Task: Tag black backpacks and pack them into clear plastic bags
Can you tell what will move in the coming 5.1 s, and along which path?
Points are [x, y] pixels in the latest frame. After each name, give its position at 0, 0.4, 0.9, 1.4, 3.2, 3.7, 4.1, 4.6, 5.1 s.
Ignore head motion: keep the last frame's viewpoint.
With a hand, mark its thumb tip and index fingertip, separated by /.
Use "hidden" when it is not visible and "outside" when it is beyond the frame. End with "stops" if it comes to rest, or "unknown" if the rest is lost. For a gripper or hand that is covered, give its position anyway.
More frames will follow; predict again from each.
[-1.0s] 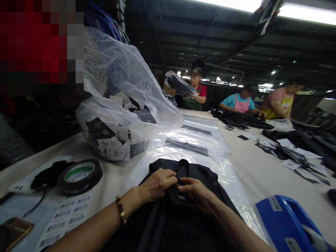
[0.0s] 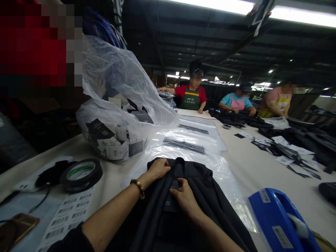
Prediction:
black backpack: [181, 217] outside outside outside [175, 241] [178, 224] [184, 211] [187, 202] [186, 195]
black hang tag: [172, 197] [177, 205] stops
left hand: [168, 169]/[168, 167] [127, 212]/[128, 214] outside outside unknown
right hand: [171, 190]/[176, 180] [233, 226]/[226, 207] outside outside unknown

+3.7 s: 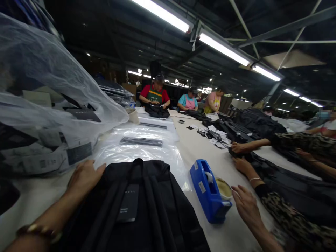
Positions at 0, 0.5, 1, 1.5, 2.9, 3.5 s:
black backpack: [136, 213] [144, 200] [146, 190] [143, 185] [141, 178] [141, 178]
clear plastic packing bag: [142, 155] [142, 155] [142, 155] [142, 155] [146, 142] [144, 141]
left hand: [103, 165]/[96, 165] [141, 158]/[135, 161] [139, 160]/[131, 162] [140, 161]/[131, 164] [143, 145]/[143, 148] [143, 153]/[140, 143]
right hand: [232, 193]/[229, 190] [207, 171]/[212, 177] [164, 167]/[162, 163] [155, 160]/[154, 157] [156, 134]/[157, 141] [156, 141]/[153, 134]

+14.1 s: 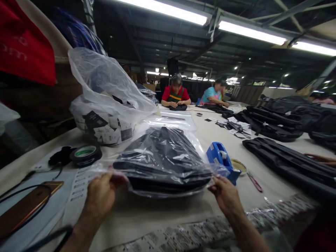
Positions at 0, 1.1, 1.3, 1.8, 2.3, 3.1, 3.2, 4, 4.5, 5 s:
clear plastic packing bag: [164, 161] [165, 176] [164, 177] [163, 179] [163, 173] [161, 173] [161, 174] [161, 172] [161, 168] [161, 168]
left hand: [115, 173]/[114, 174] [83, 206]/[85, 205] [83, 207]/[88, 208] [83, 211]/[85, 214] [118, 207]/[126, 196] [162, 213]/[164, 208] [164, 225]/[165, 211] [157, 206]/[161, 210] [158, 192]/[158, 198] [171, 204]/[181, 200]
right hand: [214, 179]/[218, 179] [233, 212]/[233, 206] unknown

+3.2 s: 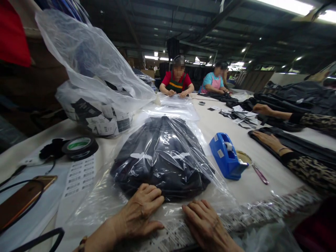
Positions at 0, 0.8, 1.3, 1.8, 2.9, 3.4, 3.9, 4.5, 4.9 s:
black backpack: [162, 160] [162, 160] [164, 157] [165, 157] [160, 157] [158, 158] [157, 159] [154, 156] [153, 156]
clear plastic packing bag: [160, 166] [159, 164] [160, 161] [160, 160] [156, 159] [156, 160] [155, 163] [154, 160] [153, 160]
left hand: [164, 219]/[164, 205] [156, 200]/[160, 204] [157, 187]/[157, 192] [171, 198]/[182, 193] [167, 194]/[180, 192] [169, 196]/[180, 191] stops
right hand: [191, 216]/[183, 209] [204, 208]/[194, 201] [201, 189]/[205, 196] [205, 189]/[209, 193] [241, 152]/[241, 159] [251, 170]/[248, 172] [248, 184]/[249, 187] [196, 184]/[198, 186] [198, 178]/[205, 176]

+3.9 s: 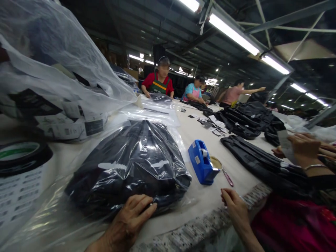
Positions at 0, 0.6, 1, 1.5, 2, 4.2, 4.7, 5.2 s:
black backpack: [132, 170] [130, 166] [129, 167] [137, 168] [140, 169] [139, 172] [125, 171] [125, 177]
clear plastic packing bag: [130, 173] [129, 169] [129, 170] [137, 171] [139, 170] [139, 170] [122, 170] [122, 175]
left hand: [143, 212]/[157, 205] [146, 213]/[156, 205] [144, 212]/[156, 205] [136, 221]/[146, 209] [64, 217]/[60, 227] [74, 206]/[69, 214] [76, 206]/[71, 213] [72, 206]/[69, 213]
right hand: [220, 188]/[220, 191] [174, 194]/[176, 196] [176, 187]/[183, 184] [163, 213]/[155, 200] [164, 212]/[158, 198] unknown

